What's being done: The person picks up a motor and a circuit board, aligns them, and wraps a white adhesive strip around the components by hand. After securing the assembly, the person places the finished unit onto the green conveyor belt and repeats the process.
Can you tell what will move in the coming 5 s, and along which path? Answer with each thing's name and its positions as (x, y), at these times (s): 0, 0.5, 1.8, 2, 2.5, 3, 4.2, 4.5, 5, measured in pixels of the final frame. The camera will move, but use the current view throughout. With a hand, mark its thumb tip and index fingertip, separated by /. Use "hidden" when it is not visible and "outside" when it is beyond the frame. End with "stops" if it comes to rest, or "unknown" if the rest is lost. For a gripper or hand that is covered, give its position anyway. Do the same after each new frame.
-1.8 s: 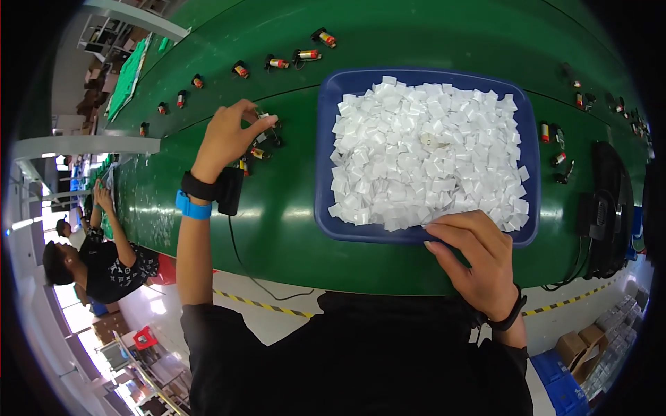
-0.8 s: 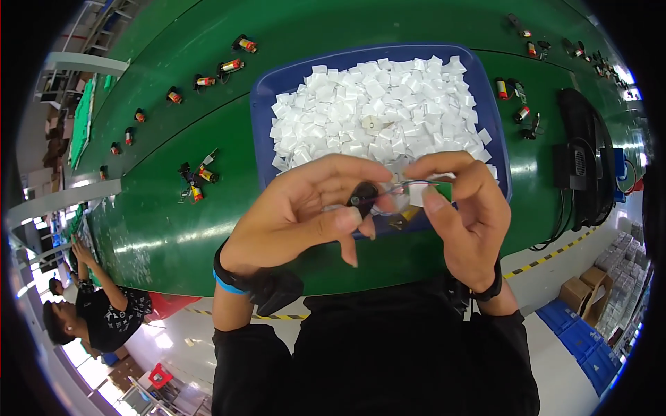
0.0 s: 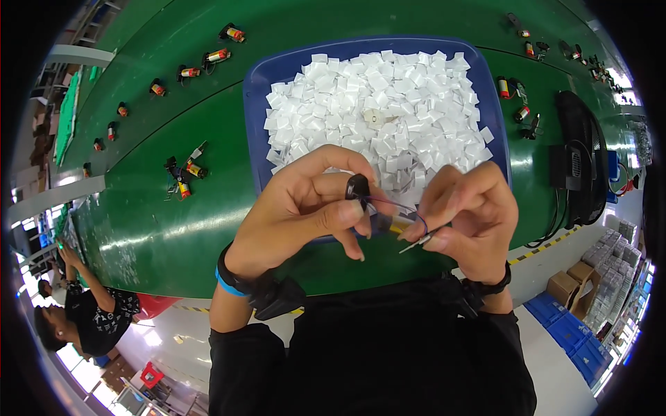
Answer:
red-yellow cylinder with circuit board and black cap: (390, 215) (384, 216) (384, 210) (381, 208) (380, 220) (378, 221) (391, 194) (387, 188) (385, 179)
left hand: (355, 209)/(374, 174) (371, 237)/(368, 193) (373, 237)/(366, 189) (366, 227)/(364, 183) (363, 232)/(368, 198) (369, 233)/(371, 199) (374, 221)/(373, 197) (377, 220)/(379, 188) (373, 213)/(374, 181)
right hand: (414, 246)/(444, 206) (404, 230)/(435, 199) (398, 217)/(419, 188) (403, 217)/(415, 194) (401, 230)/(401, 219) (400, 234)/(400, 213) (409, 216)/(411, 196) (404, 200)/(408, 190) (409, 182)/(412, 171)

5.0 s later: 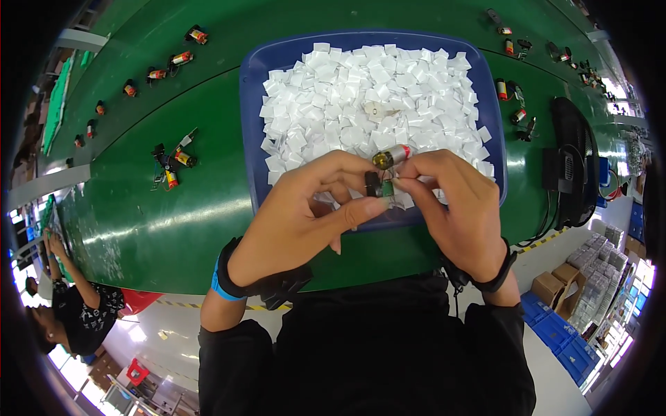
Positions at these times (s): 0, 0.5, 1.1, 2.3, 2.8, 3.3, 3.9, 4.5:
red-yellow cylinder with circuit board and black cap: (387, 174) (385, 179) (387, 227) (382, 188) (385, 187) (398, 197) (306, 104) (211, 57)
left hand: (375, 209)/(375, 175) (373, 211)/(374, 175) (374, 248)/(379, 210) (384, 213)/(394, 172) (379, 213)/(380, 156) (375, 208)/(395, 172) (290, 103)/(308, 106) (178, 108)/(173, 89)
right hand: (411, 178)/(416, 167) (416, 169)/(418, 142) (410, 233)/(415, 223) (415, 199)/(406, 192) (399, 214)/(420, 187) (401, 213)/(414, 189) (425, 268)/(442, 261) (440, 388)/(446, 387)

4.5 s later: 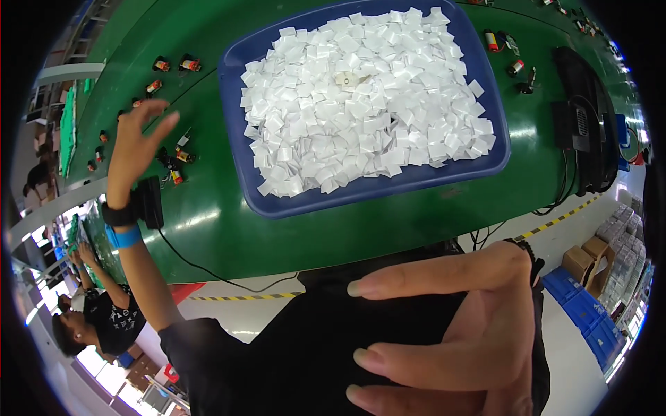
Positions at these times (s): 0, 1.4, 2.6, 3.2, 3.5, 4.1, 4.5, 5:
red-yellow cylinder with circuit board and black cap: (183, 154) (365, 200) (362, 217) (365, 216) (369, 217) (385, 176) stops
left hand: (168, 118)/(161, 102) (338, 190)/(331, 162) (359, 186)/(353, 190) (346, 170)/(344, 185) (345, 172)/(355, 183) (340, 165)/(355, 140) (352, 178)/(361, 146) (351, 174)/(361, 146)
right hand: (385, 382)/(381, 382) (367, 226)/(361, 170) (366, 241)/(375, 183) (381, 221)/(391, 188) (382, 213)/(396, 134) (389, 184)/(434, 88) (383, 191)/(410, 115) (385, 187)/(404, 120)

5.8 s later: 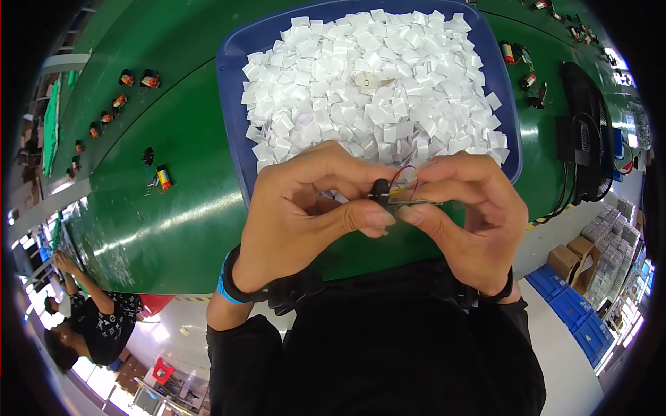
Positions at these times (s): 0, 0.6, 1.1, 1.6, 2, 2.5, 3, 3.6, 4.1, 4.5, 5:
red-yellow cylinder with circuit board and black cap: (395, 194) (390, 191) (383, 191) (383, 166) (378, 162) (365, 155) (385, 164) (374, 172) (376, 156) (408, 153) (416, 165)
left hand: (382, 213)/(386, 173) (362, 193)/(378, 167) (370, 192)/(382, 172) (381, 217)/(385, 173) (379, 201)/(373, 177) (360, 190)/(357, 175) (364, 180)/(365, 161) (363, 192)/(378, 166) (385, 191)/(389, 153) (385, 182)/(381, 134) (371, 184)/(399, 149)
right hand: (403, 220)/(422, 167) (409, 215)/(406, 196) (402, 209)/(397, 196) (415, 202)/(412, 177) (414, 196)/(410, 183) (426, 144)/(430, 122) (405, 187)/(405, 156) (402, 198)/(415, 187) (404, 179)/(416, 162) (403, 197)/(422, 172) (407, 184)/(400, 177)

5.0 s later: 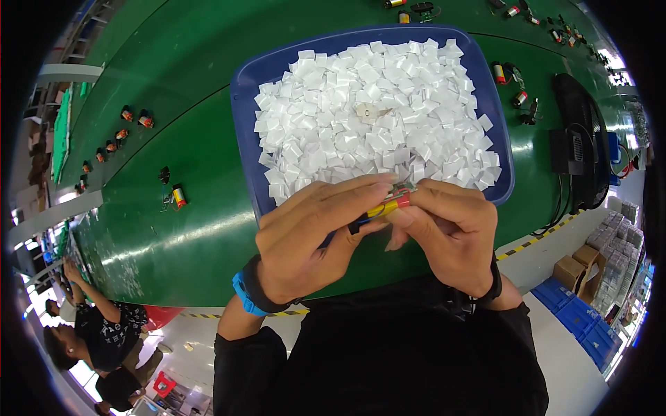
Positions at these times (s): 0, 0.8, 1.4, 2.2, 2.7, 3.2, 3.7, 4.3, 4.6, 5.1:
red-yellow cylinder with circuit board and black cap: (385, 206) (254, 89) (164, 93) stops
red-yellow cylinder with circuit board and black cap: (176, 194) (176, 194) (176, 194) (374, 212) (383, 225) (404, 224) (398, 239) (387, 204) (381, 209) (371, 201)
left hand: (361, 213)/(383, 182) (269, 103)/(254, 93) (173, 188)/(166, 193) (357, 218)/(347, 169) (377, 237)/(375, 185) (385, 223)/(380, 178) (389, 201)/(401, 190) (377, 200)/(372, 174) (376, 200)/(367, 172) (370, 188)/(364, 169)
right hand: (393, 213)/(388, 207) (388, 262)/(395, 222) outside/(462, 389) (387, 247)/(391, 226) (404, 226)/(392, 210) (411, 235)/(410, 209) (416, 256)/(418, 236) (416, 225)/(427, 197) (398, 236)/(398, 213) (396, 244)/(410, 228)

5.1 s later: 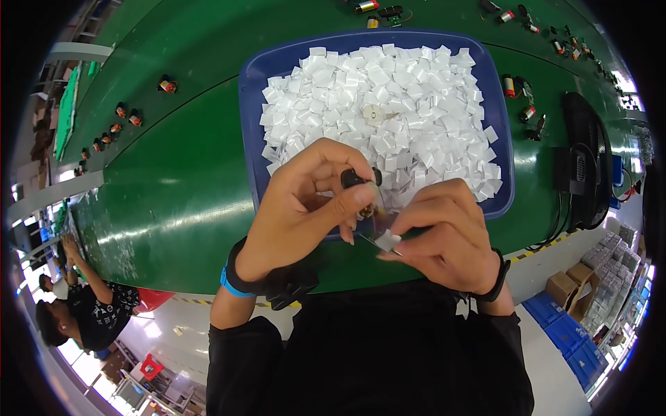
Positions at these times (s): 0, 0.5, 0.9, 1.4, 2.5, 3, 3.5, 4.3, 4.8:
red-yellow cylinder with circuit board and black cap: (369, 210) (374, 210) (408, 222) (418, 225) (409, 215) (410, 214) (408, 210) stops
left hand: (370, 194)/(366, 174) (371, 197)/(369, 171) (373, 208)/(373, 180) (370, 206)/(386, 191) (379, 227)/(383, 186) (378, 225)/(379, 190) (379, 220)/(382, 185) stops
right hand: (391, 250)/(406, 237) (393, 254)/(422, 233) (457, 220)/(453, 200) (458, 206)/(451, 189) (429, 220)/(456, 214) (425, 219)/(449, 210) (419, 217)/(445, 203) (419, 216)/(447, 203) (414, 222)/(441, 207)

